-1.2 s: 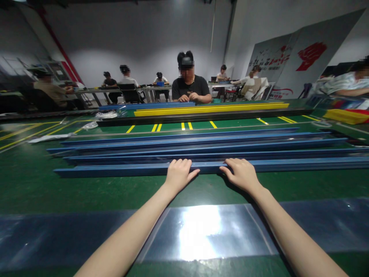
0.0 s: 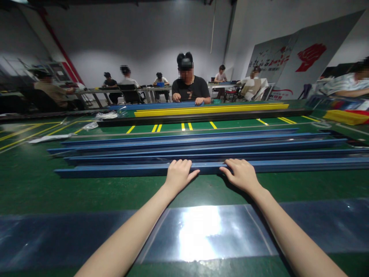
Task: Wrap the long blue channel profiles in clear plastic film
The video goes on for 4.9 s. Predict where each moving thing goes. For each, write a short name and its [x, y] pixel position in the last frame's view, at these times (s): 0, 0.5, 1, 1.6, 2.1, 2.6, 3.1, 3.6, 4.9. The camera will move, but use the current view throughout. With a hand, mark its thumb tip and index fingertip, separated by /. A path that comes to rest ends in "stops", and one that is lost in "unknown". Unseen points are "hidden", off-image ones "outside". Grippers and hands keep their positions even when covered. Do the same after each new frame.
long blue channel profile: [219, 166] [219, 166] [221, 167] [221, 166] [221, 166] [222, 166] [236, 166] [245, 166] [258, 166]
left hand: [199, 171]/[189, 169] [198, 171]/[189, 169] [198, 171]/[190, 168] [198, 171]/[189, 168] [198, 171]/[189, 168] [198, 171]/[189, 168] [199, 172]/[191, 164] [199, 172]/[191, 163] [199, 173]/[196, 164]
right hand: [221, 167]/[226, 169] [216, 169]/[215, 168] [212, 171]/[212, 169] [212, 171]/[213, 169] [211, 169]/[213, 169] [213, 167]/[216, 170] [227, 168]/[229, 170] [231, 168]/[234, 168] [230, 169]/[236, 171]

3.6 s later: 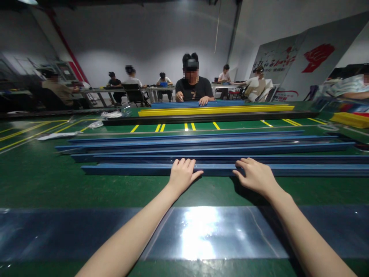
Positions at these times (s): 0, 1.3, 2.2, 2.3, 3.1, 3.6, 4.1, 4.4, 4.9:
long blue channel profile: [249, 168] [262, 168] stops
right hand: [234, 170]/[237, 170] [234, 170]/[239, 173] [223, 170]/[227, 169] stops

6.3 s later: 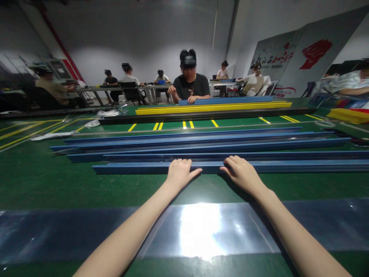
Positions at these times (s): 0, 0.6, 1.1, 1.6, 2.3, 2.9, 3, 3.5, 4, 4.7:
long blue channel profile: [260, 164] [260, 164] [260, 164] [261, 164] [276, 165] stops
right hand: [221, 168]/[225, 168] [218, 170]/[221, 169] [218, 167]/[221, 168] [219, 166]/[222, 168] [235, 167]/[238, 169] [218, 169]/[224, 169] [219, 169]/[226, 168] [218, 169]/[225, 169] [217, 168]/[221, 170] [218, 168]/[222, 170]

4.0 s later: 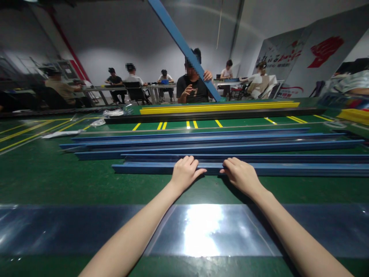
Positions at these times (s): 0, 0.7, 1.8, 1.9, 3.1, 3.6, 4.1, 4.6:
long blue channel profile: [285, 167] [285, 167] [301, 167] [301, 167] [300, 167] [300, 167] [302, 167] [305, 168]
left hand: [206, 170]/[196, 168] [206, 171]/[196, 168] [206, 172]/[195, 168] [206, 172]/[195, 168] [206, 171]/[194, 170] [206, 172]/[195, 168] [203, 172]/[195, 168] [192, 173]/[189, 166]

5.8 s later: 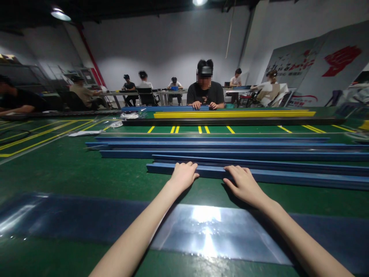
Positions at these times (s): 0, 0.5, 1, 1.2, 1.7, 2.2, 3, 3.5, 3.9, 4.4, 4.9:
long blue channel profile: [313, 178] [309, 180] [307, 180] [303, 179] [296, 177] [288, 177] [281, 177] [278, 177] [278, 178] [278, 178] [282, 178]
left hand: [198, 175]/[195, 171] [199, 178]/[195, 174] [183, 178]/[182, 175] [177, 177]/[177, 174] [176, 177]/[175, 172] [176, 178]/[172, 172] [172, 179]/[168, 172] [168, 179]/[166, 170] [165, 178]/[162, 171] [166, 178]/[162, 170] [179, 182]/[175, 175]
right hand: [225, 178]/[223, 171] [225, 177]/[225, 177] [218, 178]/[219, 177] [212, 177]/[214, 177] [197, 175]/[202, 176] stops

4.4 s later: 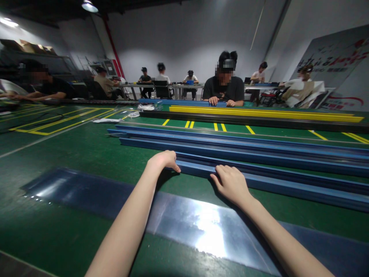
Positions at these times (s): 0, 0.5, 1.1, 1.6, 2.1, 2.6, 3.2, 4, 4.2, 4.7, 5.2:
long blue channel profile: [312, 190] [318, 191] [357, 199] outside outside [311, 191] [297, 187] [282, 184] [282, 183] [272, 183] [265, 182]
left hand: [179, 172]/[175, 164] [193, 177]/[188, 170] [220, 181]/[211, 172] [244, 183]/[241, 178] [237, 178]/[237, 176] [205, 173]/[203, 172] [227, 179]/[226, 174] [204, 173]/[202, 170] [222, 178]/[220, 172] [222, 176]/[221, 173] [229, 175]/[219, 173]
right hand: [213, 174]/[217, 177] [212, 174]/[217, 176] [230, 178]/[226, 175] [260, 182]/[260, 185] [255, 182]/[255, 184] [245, 181]/[243, 181] [246, 179]/[248, 179] [259, 181]/[265, 181] [258, 180]/[264, 181] [258, 181]/[264, 182] [262, 182]/[273, 175]

